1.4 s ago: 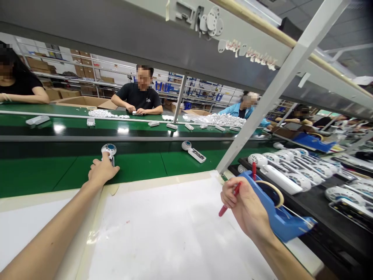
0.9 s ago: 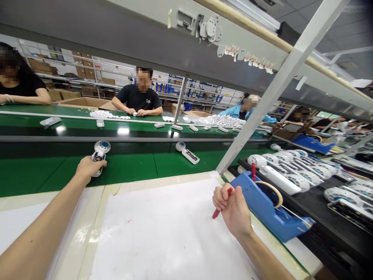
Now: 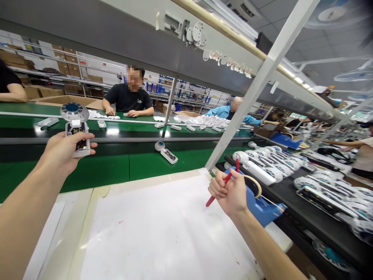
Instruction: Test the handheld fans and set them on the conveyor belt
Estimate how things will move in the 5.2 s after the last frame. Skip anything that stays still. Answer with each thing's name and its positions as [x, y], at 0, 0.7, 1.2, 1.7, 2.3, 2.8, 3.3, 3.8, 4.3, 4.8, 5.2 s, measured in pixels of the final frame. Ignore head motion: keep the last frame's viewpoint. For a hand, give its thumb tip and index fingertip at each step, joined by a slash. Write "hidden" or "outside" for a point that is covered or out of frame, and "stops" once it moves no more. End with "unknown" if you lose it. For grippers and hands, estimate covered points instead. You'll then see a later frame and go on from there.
red pen: [220, 189] [216, 190] [204, 182] [212, 181] stops
white handheld fan: [78, 130] [77, 128] [76, 125] [75, 124] [89, 115] [126, 127] [135, 132] stops
white handheld fan: [166, 152] [166, 152] [166, 152] [166, 152] [151, 140] [171, 125] [165, 129] stops
left hand: [94, 137]/[87, 134] [94, 136]/[87, 133] [93, 134]/[88, 131] [81, 127]/[86, 123] [103, 130]/[95, 111] [136, 147]/[125, 124] [145, 153]/[134, 126] [142, 151]/[132, 126] [142, 154]/[128, 126] [143, 155]/[131, 126] [147, 151]/[134, 128]
right hand: [228, 168]/[225, 186] [224, 168]/[220, 180] [209, 175]/[208, 184] [150, 162]/[154, 163] [152, 144]/[149, 146] [163, 145]/[165, 128] [160, 151]/[159, 128] [162, 149]/[161, 126] stops

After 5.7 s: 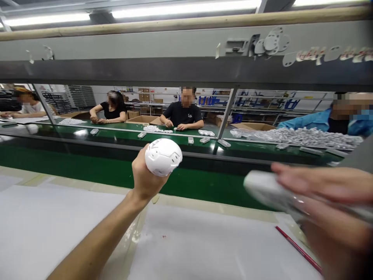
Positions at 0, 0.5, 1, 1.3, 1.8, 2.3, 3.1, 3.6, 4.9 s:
white handheld fan: [161, 159] [145, 159] [171, 170] [166, 170] [154, 164] [74, 158] stops
white handheld fan: [223, 168] [221, 172] [220, 175] [212, 174] [194, 173] [169, 170] stops
white handheld fan: hidden [304, 186] [304, 186] [304, 186] [304, 186] [304, 186] [304, 186] [250, 185] [217, 170]
left hand: [175, 160]/[165, 154] [168, 163]/[162, 158] [178, 168]/[171, 163] [173, 172]/[165, 164] [162, 172]/[161, 163] [184, 196]/[186, 199] [184, 198]/[185, 201] stops

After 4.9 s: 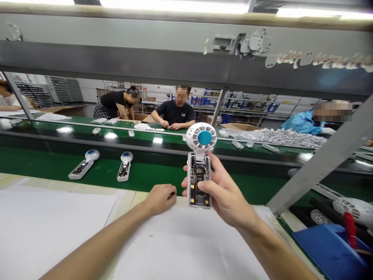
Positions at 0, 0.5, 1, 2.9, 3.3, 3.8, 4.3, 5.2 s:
white handheld fan: [200, 165] [200, 165] [202, 164] hidden [203, 176] [192, 177] [180, 175] [164, 170]
white handheld fan: [306, 182] [306, 182] [306, 182] [306, 182] [306, 182] [306, 182] [306, 182] [216, 177]
left hand: [174, 195]/[172, 200] [174, 195]/[174, 199] [175, 195]/[175, 198] [173, 195]/[175, 198] [174, 194]/[177, 196] [180, 204]/[189, 187] [178, 200]/[180, 186] [167, 187]/[166, 177]

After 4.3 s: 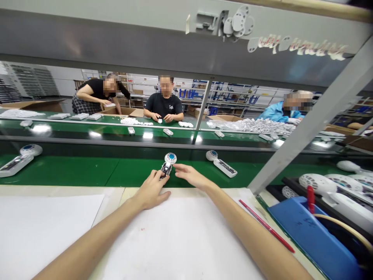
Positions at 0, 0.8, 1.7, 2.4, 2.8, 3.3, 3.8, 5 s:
white handheld fan: [167, 166] [151, 163] [39, 166] stops
white handheld fan: [221, 163] [203, 165] [183, 151] [186, 152] [186, 153] [189, 152] [188, 153] [251, 161]
left hand: [169, 191]/[170, 178] [157, 180]/[156, 170] [163, 180]/[157, 192] [156, 177]/[162, 175] [152, 178]/[158, 182] [152, 182]/[157, 187] [153, 182]/[157, 188] [153, 185]/[157, 189]
right hand: [178, 172]/[173, 163] [200, 168]/[203, 170] [182, 167]/[185, 145] [183, 172]/[186, 142] [184, 172]/[186, 142] [186, 171]/[188, 141] [187, 173]/[187, 142] [229, 145]/[231, 146]

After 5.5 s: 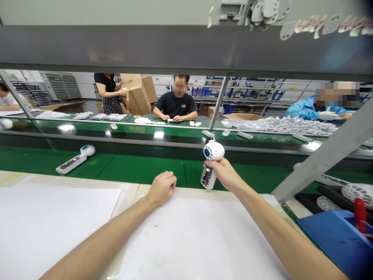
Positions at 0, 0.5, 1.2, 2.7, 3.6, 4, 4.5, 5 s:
white handheld fan: [211, 164] [190, 164] [174, 166] [56, 157] stops
white handheld fan: hidden [293, 174] [293, 174] [293, 174] [243, 167] [239, 170] [222, 163] [215, 146]
left hand: [167, 185]/[171, 190] [167, 186]/[172, 190] [175, 184]/[183, 175] [179, 186]/[181, 184] [179, 185]/[183, 175] [180, 186]/[183, 178] [177, 184]/[179, 178] [177, 185]/[179, 178]
right hand: [206, 162]/[207, 160] [199, 171]/[196, 165] [195, 177]/[189, 175] [197, 180]/[191, 181] [242, 164]/[243, 157] [245, 177]/[250, 174] [221, 165]/[222, 166] [213, 160]/[213, 151]

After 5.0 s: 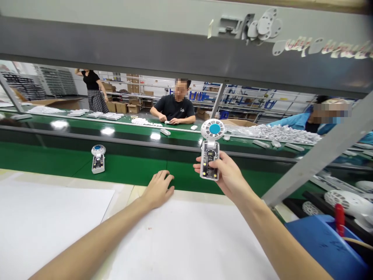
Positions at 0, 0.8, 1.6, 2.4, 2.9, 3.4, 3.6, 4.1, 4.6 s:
white handheld fan: [211, 149] [205, 164] [205, 165] [222, 195] [219, 172] [219, 164] [218, 162] [201, 168] [179, 171]
right hand: [208, 164]/[208, 154] [195, 183]/[198, 153] [199, 184]/[200, 151] [201, 180]/[200, 171] unknown

